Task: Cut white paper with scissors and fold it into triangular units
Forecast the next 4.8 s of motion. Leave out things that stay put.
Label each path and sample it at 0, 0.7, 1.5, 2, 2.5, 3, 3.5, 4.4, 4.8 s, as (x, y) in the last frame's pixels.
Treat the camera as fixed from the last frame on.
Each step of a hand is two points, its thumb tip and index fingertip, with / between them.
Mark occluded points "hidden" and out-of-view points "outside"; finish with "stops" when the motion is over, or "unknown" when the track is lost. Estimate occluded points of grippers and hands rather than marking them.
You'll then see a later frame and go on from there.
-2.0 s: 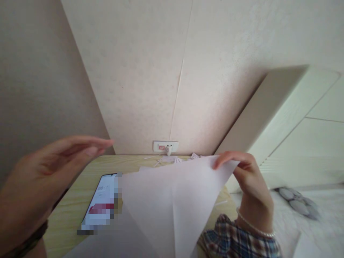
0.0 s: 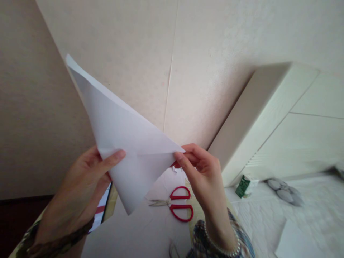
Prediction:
folded white paper triangle: (129, 143) (128, 143) (125, 141) (123, 145) (127, 149) (138, 155) (140, 150) (124, 147) (150, 168)
left hand: (134, 147)/(126, 144) (135, 151)/(125, 143) (133, 150)/(123, 142) (125, 151)/(118, 144) (129, 156)/(123, 148) (127, 156)/(120, 143) (118, 159)/(108, 142) (97, 152)/(83, 139) (121, 163)/(123, 164)
right hand: (173, 152)/(172, 158) (174, 152)/(174, 160) (174, 156)/(174, 163) (172, 164)/(173, 172) (177, 162)/(179, 173) (179, 162)/(181, 173) (184, 161)/(185, 173) (177, 167)/(176, 176) (165, 166)/(156, 163)

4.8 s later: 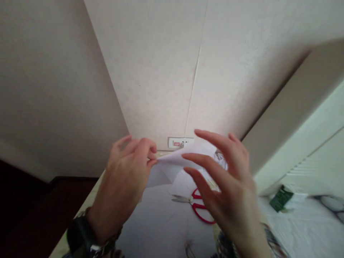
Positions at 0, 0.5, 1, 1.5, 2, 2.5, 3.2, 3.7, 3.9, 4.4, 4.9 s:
folded white paper triangle: (177, 163) (173, 179) (175, 177) (172, 179) (163, 176) (158, 175) (159, 154) (168, 179) (175, 175) (166, 146) (164, 137)
left hand: (152, 155)/(154, 156) (166, 162)/(174, 165) (171, 162)/(178, 158) (173, 161)/(180, 156) (155, 158)/(160, 159) (157, 156)/(160, 154) (144, 155)/(159, 160) (149, 152)/(155, 162) (148, 150)/(154, 156) (141, 138)/(136, 137) (152, 140)/(150, 134)
right hand: (195, 162)/(186, 159) (176, 163)/(172, 167) (180, 164)/(177, 169) (182, 165)/(178, 171) (200, 154)/(197, 160) (182, 164)/(181, 164) (226, 151)/(209, 156) (211, 149)/(203, 151) (216, 146)/(203, 147) (240, 136)/(204, 129) (203, 160)/(206, 128)

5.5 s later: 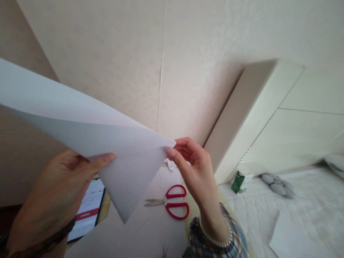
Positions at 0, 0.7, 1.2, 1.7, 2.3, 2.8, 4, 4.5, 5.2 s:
folded white paper triangle: (113, 140) (113, 142) (113, 143) (111, 143) (120, 147) (123, 146) (131, 171) (136, 176) (121, 167)
left hand: (118, 152)/(109, 147) (127, 153)/(119, 142) (126, 153)/(119, 141) (124, 153)/(116, 142) (114, 153)/(108, 147) (106, 155)/(98, 161) (118, 172)/(129, 177) (122, 170)/(131, 177) (95, 166)/(105, 171)
right hand: (163, 148)/(168, 149) (163, 150)/(167, 162) (163, 153)/(169, 163) (161, 156)/(169, 164) (169, 152)/(170, 163) (174, 155)/(175, 167) (141, 172)/(139, 162) (140, 171)/(140, 170) (175, 153)/(175, 141)

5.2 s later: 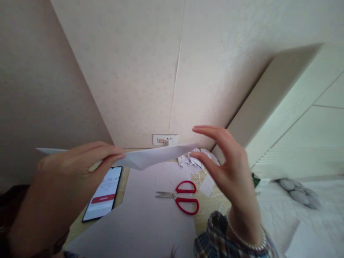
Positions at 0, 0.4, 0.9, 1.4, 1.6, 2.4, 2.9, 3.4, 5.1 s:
folded white paper triangle: (137, 158) (133, 159) (144, 162) (112, 158) (116, 149) (169, 119) (148, 140) (165, 169) (92, 207)
left hand: (115, 155)/(123, 160) (115, 159)/(125, 164) (121, 155)/(125, 164) (79, 139)/(84, 154) (85, 136)/(84, 158) (140, 157)/(141, 138) (69, 129)/(122, 143) unknown
right hand: (192, 148)/(192, 135) (182, 152)/(182, 139) (199, 142)/(197, 148) (195, 134)/(180, 138) (162, 148)/(152, 148) (201, 132)/(205, 125) (204, 140)/(206, 140) (204, 151)/(207, 158) (189, 201)/(180, 192)

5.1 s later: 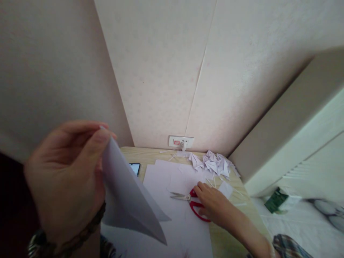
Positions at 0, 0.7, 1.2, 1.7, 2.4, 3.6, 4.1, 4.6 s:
folded white paper triangle: (129, 197) (153, 183) (150, 196) (150, 196) (150, 195) (155, 200) (163, 192) (157, 192)
red-handled scissors: (193, 200) (200, 180) (176, 175) (177, 174) (179, 178) (189, 170) (191, 161) (187, 181)
left hand: (109, 130)/(101, 129) (154, 142)/(147, 139) (161, 147)/(148, 141) (160, 145)/(149, 148) (161, 146)/(146, 144) (157, 141)/(144, 143) (173, 153)/(169, 158) (167, 152)/(167, 156)
right hand: (204, 207)/(195, 196) (182, 183)/(195, 173) (155, 177)/(173, 166) (159, 176)/(177, 169) (158, 182)/(176, 168) (159, 178)/(186, 166) (172, 172)/(188, 161) (170, 184)/(183, 173)

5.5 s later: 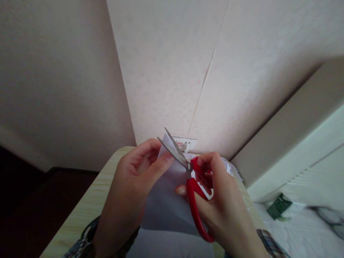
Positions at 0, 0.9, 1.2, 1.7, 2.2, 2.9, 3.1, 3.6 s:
folded white paper triangle: (167, 197) (167, 200) (166, 201) (163, 199) (154, 198) (170, 149) (168, 146) (167, 145)
red-handled scissors: (193, 181) (193, 182) (193, 185) (196, 179) (190, 191) stops
left hand: (179, 149)/(177, 157) (178, 151)/(176, 157) (174, 145)/(169, 155) (171, 142)/(162, 155) (157, 134)/(151, 145) (168, 150)/(168, 145) (165, 148)/(165, 142) (167, 152)/(161, 151)
right hand: (172, 181)/(191, 175) (170, 183)/(193, 180) (168, 185)/(191, 185) (189, 180)/(197, 180) (186, 179)/(179, 175) (202, 149)/(195, 153) (203, 152)/(202, 161) (215, 147)/(208, 151)

